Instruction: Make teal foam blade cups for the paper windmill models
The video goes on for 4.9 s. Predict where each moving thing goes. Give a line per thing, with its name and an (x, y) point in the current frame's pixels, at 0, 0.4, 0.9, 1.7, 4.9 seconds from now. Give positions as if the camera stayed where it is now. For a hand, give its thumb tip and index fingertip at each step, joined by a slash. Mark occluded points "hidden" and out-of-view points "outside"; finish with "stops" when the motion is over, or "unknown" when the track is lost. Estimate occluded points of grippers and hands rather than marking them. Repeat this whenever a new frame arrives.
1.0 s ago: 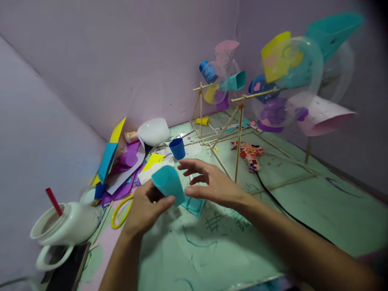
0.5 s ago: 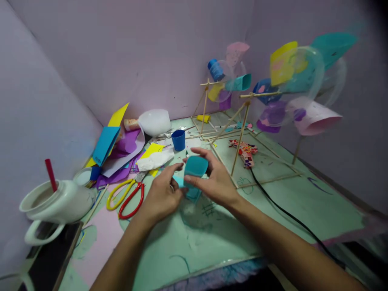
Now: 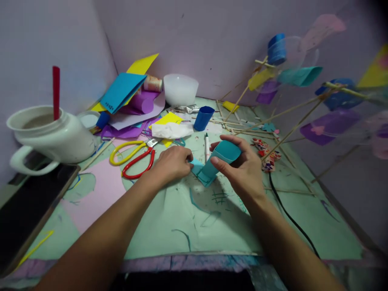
left hand: (191, 165)/(192, 164) (189, 167)/(191, 165) (187, 167)/(192, 164) (200, 138)/(200, 137) (193, 153)/(201, 143)
right hand: (210, 158)/(220, 138) (204, 163)/(214, 140) (202, 166)/(212, 145) (251, 151)/(250, 133) (222, 176)/(227, 148)

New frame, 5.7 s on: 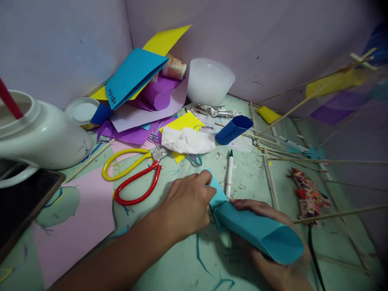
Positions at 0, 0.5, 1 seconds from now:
teal foam cup: (261, 232) (289, 246) (283, 226)
left hand: (203, 198)/(209, 204) (212, 196)/(210, 205) (211, 196)/(211, 201)
right hand: (239, 231)/(249, 211) (261, 235)/(284, 229) (253, 230)/(266, 208)

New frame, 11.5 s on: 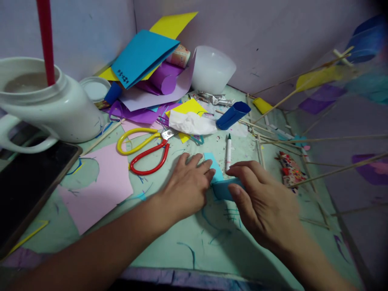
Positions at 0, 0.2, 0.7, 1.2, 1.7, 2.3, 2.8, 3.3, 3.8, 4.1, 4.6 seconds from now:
teal foam cup: (227, 190) (228, 191) (245, 186) (245, 186) (240, 184) (238, 208) (239, 189) (254, 204) (249, 203) stops
flat teal foam strip: (214, 169) (214, 169) (214, 169) (214, 169) (214, 169) (233, 167) (250, 160) (243, 174) (240, 174) stops
left hand: (209, 186)/(216, 173) (204, 186)/(215, 173) (209, 174)/(221, 169) (241, 208)/(264, 195) (240, 199)/(234, 183) (237, 213)/(257, 196) (285, 216)/(255, 160) (249, 185)/(237, 172) (244, 185)/(234, 172) (243, 183)/(233, 171) (247, 185)/(235, 173)
right hand: (229, 184)/(226, 179) (227, 185)/(224, 174) (358, 202)/(316, 175) (252, 195)/(258, 172) (248, 194)/(251, 170) (254, 175)/(244, 179) (282, 177)/(256, 160) (303, 205)/(254, 161) (291, 203)/(252, 162) (290, 203)/(250, 163) (284, 201)/(247, 162)

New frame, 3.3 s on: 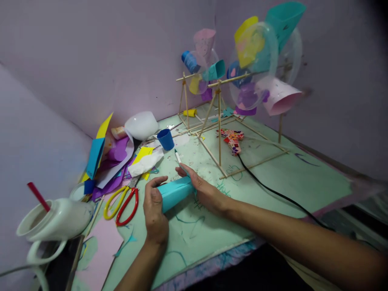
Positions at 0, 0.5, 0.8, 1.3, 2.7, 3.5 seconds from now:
teal foam cup: (176, 192) (174, 193) (173, 194) (173, 194) (170, 191) (162, 188)
flat teal foam strip: (187, 173) (185, 174) (185, 175) (185, 175) (184, 169) (174, 164)
left hand: (154, 187)/(163, 180) (152, 188)/(163, 181) (152, 188)/(163, 181) (153, 188)/(164, 181) (169, 188)/(160, 180) (160, 184)/(154, 181)
right hand: (190, 173)/(177, 163) (188, 176)/(177, 165) (188, 177)/(177, 166) (188, 178)/(177, 166) (191, 161)/(176, 168) (190, 162)/(177, 167)

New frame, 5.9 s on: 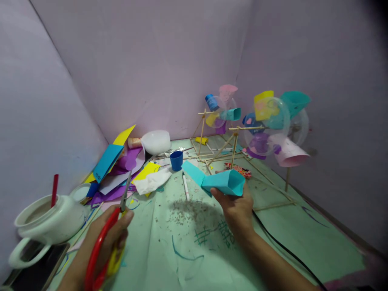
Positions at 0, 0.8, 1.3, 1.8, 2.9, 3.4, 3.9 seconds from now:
teal foam cup: (224, 183) (222, 203) (222, 203) (208, 191) (194, 214) (199, 198) (201, 190)
flat teal foam strip: (195, 175) (187, 179) (186, 179) (184, 197) stops
red and yellow scissors: (112, 234) (183, 222) (182, 223) (156, 216) (143, 228) (141, 223) (141, 223)
left hand: (133, 208)/(130, 214) (179, 231)/(185, 208) (178, 231)/(186, 212) (157, 205)/(157, 207) (149, 198)/(149, 194) (134, 155)/(124, 160) (146, 152)/(137, 155)
right hand: (211, 188)/(223, 175) (205, 203)/(221, 188) (204, 205)/(221, 189) (203, 198)/(208, 183) (197, 213)/(196, 189) (202, 179)/(189, 187) (199, 188)/(193, 185)

